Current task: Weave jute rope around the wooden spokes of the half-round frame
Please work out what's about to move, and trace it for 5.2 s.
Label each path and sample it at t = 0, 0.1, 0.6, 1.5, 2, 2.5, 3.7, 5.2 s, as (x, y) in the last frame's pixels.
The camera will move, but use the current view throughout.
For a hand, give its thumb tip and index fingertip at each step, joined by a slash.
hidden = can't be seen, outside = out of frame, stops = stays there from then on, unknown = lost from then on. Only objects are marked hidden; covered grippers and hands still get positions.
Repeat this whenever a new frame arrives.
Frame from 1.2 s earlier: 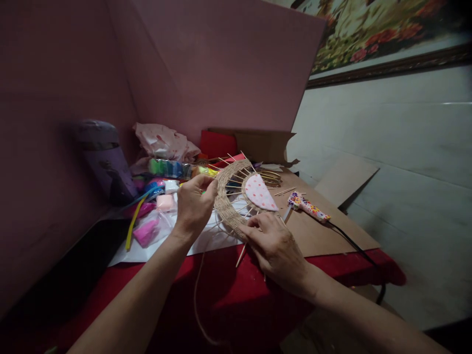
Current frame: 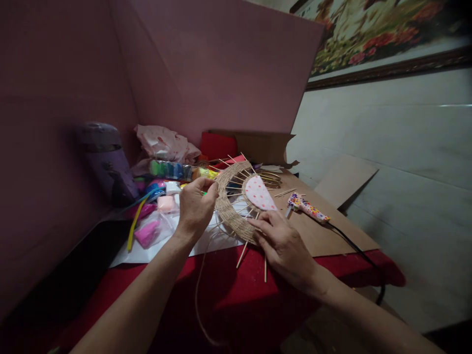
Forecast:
left hand: (217, 185)/(220, 187) (223, 194)/(226, 195) (218, 199)/(219, 196) (230, 220)/(230, 215) (240, 224)/(232, 217) (241, 226)/(234, 218) (237, 221)/(237, 230) (265, 237)/(261, 242)
right hand: (256, 232)/(246, 223) (263, 231)/(254, 225) (259, 235)/(255, 237) (256, 238)/(255, 243) (256, 237)/(255, 241) (256, 237)/(255, 241) (310, 224)/(303, 228) (280, 242)/(275, 240)

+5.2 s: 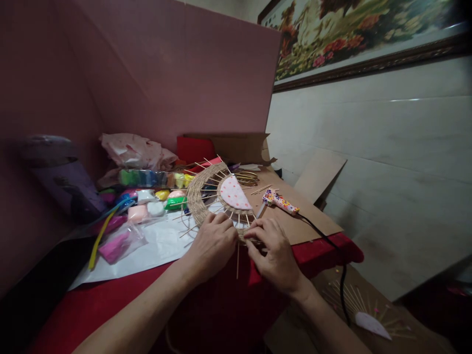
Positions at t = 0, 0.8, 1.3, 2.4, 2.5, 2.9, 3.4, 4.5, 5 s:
floral-patterned hot glue gun: (277, 201) (277, 201) (276, 200) (280, 245) (276, 244) (271, 240) (270, 241) (288, 230) (289, 204)
right hand: (250, 239)/(245, 239) (246, 241)/(244, 242) (280, 209)/(285, 205) (267, 254)/(277, 271) (264, 254)/(272, 270) (257, 251)/(269, 264) (255, 253)/(272, 266) (273, 240)/(286, 261) (288, 205)/(291, 200)

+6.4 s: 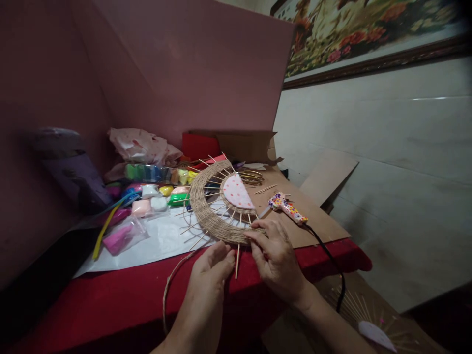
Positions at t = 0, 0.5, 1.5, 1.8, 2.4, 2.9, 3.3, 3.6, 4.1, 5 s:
left hand: (239, 257)/(228, 241) (243, 248)/(233, 235) (235, 252)/(231, 238) (235, 251)/(230, 238) (233, 254)/(228, 239) (233, 254)/(227, 239) (232, 254)/(227, 239) (232, 253)/(228, 239) (229, 254)/(227, 238) (228, 271)/(219, 248)
right hand: (256, 243)/(244, 234) (258, 244)/(244, 237) (255, 249)/(241, 240) (252, 248)/(239, 242) (255, 250)/(241, 243) (252, 250)/(237, 241) (259, 249)/(242, 239) (253, 251)/(237, 242) (278, 228)/(271, 222) (263, 229)/(259, 224)

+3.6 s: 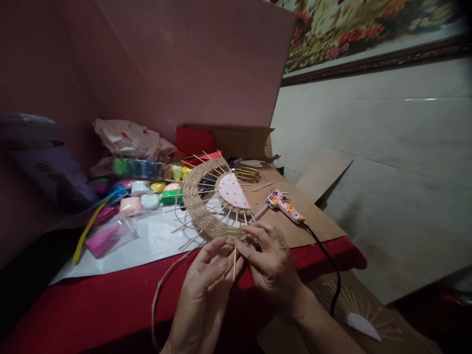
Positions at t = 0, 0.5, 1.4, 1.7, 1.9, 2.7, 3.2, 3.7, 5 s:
left hand: (228, 256)/(223, 240) (225, 257)/(223, 240) (223, 275)/(213, 250) (223, 272)/(226, 265) (237, 257)/(242, 266) (255, 257)/(253, 263) (254, 256)/(248, 258) (252, 249)/(249, 255) (250, 247)/(250, 256)
right hand: (249, 252)/(233, 244) (276, 228)/(268, 222) (260, 229)/(256, 223) (259, 230)/(254, 224) (259, 230)/(254, 225) (260, 228)/(253, 226) (259, 229)/(251, 227) (260, 231)/(252, 229) (278, 206)/(285, 203)

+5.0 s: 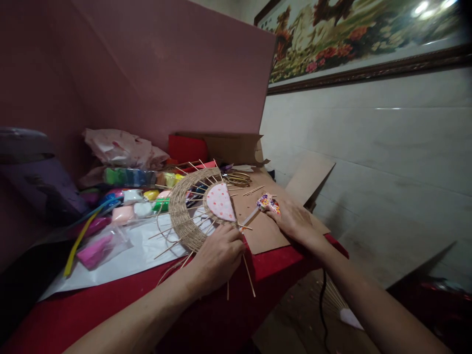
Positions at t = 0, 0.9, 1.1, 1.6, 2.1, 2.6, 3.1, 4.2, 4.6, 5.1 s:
floral-patterned hot glue gun: (271, 205) (280, 251) (276, 252) (272, 250) (273, 253) (275, 254) (276, 255) (280, 251) (293, 203) (264, 204)
right hand: (268, 209)/(274, 205) (275, 251)/(276, 274) (270, 251)/(272, 275) (266, 252)/(271, 274) (264, 261)/(269, 279) (265, 264)/(271, 280) (267, 263)/(273, 284) (273, 254)/(273, 277) (284, 207)/(286, 210) (266, 207)/(264, 203)

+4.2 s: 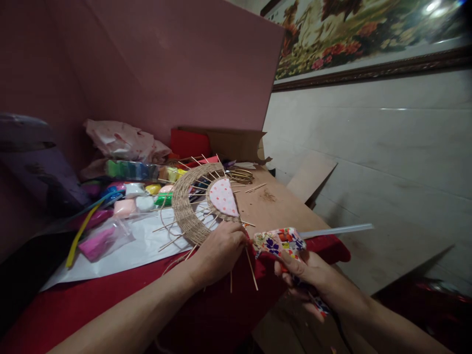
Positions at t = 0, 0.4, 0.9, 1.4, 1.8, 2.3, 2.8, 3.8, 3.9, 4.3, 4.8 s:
floral-patterned hot glue gun: (286, 248) (298, 200) (268, 201) stops
left hand: (247, 240)/(248, 249) (247, 240)/(248, 249) (248, 241)/(247, 249) (248, 241)/(247, 249) (244, 248)/(248, 251) (239, 238)/(241, 242) (243, 245)/(245, 250) (222, 208)/(221, 208) (222, 209)/(221, 209) (223, 212)/(223, 211) (238, 234)/(238, 236)
right hand: (279, 250)/(277, 273) (288, 204)/(290, 207) (270, 204)/(268, 200) (253, 267)/(258, 271) (261, 264)/(257, 266) (259, 263)/(258, 268) (260, 263)/(258, 268) (249, 253)/(258, 264) (249, 251)/(257, 262) stops

